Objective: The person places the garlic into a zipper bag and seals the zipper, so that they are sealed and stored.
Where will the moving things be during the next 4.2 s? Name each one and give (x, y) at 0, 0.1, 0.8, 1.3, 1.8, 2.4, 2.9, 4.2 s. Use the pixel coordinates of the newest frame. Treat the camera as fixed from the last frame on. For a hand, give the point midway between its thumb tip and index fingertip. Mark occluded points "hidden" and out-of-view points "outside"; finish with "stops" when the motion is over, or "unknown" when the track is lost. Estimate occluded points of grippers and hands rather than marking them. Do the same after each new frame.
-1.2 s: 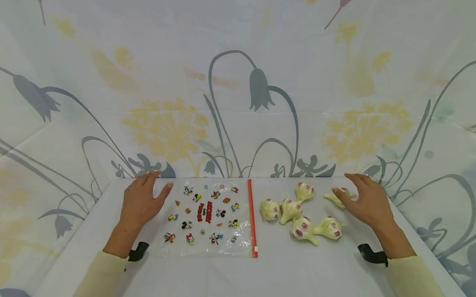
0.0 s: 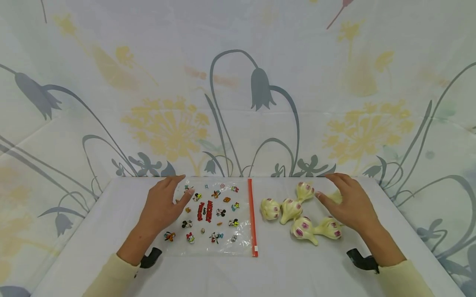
left hand: (191, 184) (193, 185) (208, 194) (221, 203) (230, 213) (239, 229) (237, 232) (233, 233)
right hand: (322, 186) (320, 186) (310, 190) (302, 195) (294, 200) (281, 212) (269, 225) (258, 241)

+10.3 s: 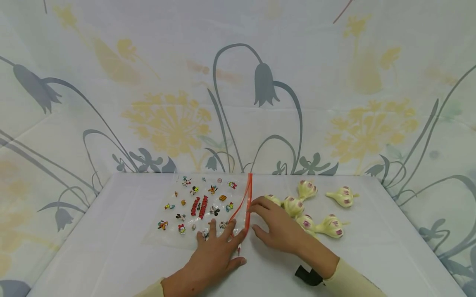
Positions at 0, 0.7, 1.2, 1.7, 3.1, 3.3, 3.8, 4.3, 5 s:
garlic bulb with purple marks: (273, 202) (273, 202) (265, 210) (262, 210) (248, 206) (247, 204) (242, 200) (238, 196) (232, 192)
right hand: (252, 218) (260, 207) (264, 207) (262, 208) (249, 203) (249, 202) (244, 198) (241, 196) (238, 193)

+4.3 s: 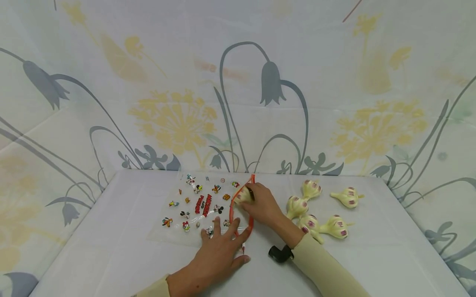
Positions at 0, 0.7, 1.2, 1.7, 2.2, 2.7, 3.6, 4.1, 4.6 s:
garlic bulb with purple marks: (242, 195) (236, 190) (231, 189) stops
right hand: (245, 195) (242, 192) (244, 192) (247, 195) (248, 198) (251, 202) (261, 211) (270, 214) (282, 220)

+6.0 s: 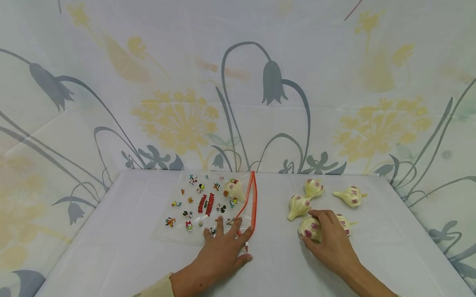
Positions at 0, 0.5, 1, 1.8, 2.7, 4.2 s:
garlic bulb with purple marks: (310, 229) (307, 229) (296, 223) (278, 217) (262, 208) (240, 196)
right hand: (307, 224) (303, 225) (293, 220) (275, 214) (260, 205) (249, 198)

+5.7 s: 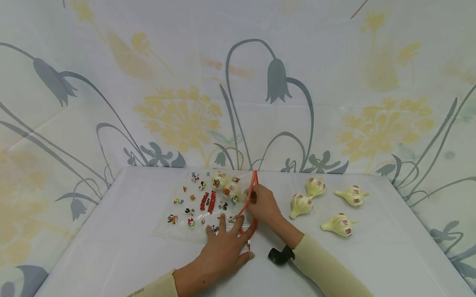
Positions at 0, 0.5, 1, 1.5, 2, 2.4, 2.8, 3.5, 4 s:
right hand: (250, 199) (254, 201) (264, 203) (276, 202) (292, 199) (299, 196) (300, 198) (299, 203) (293, 204)

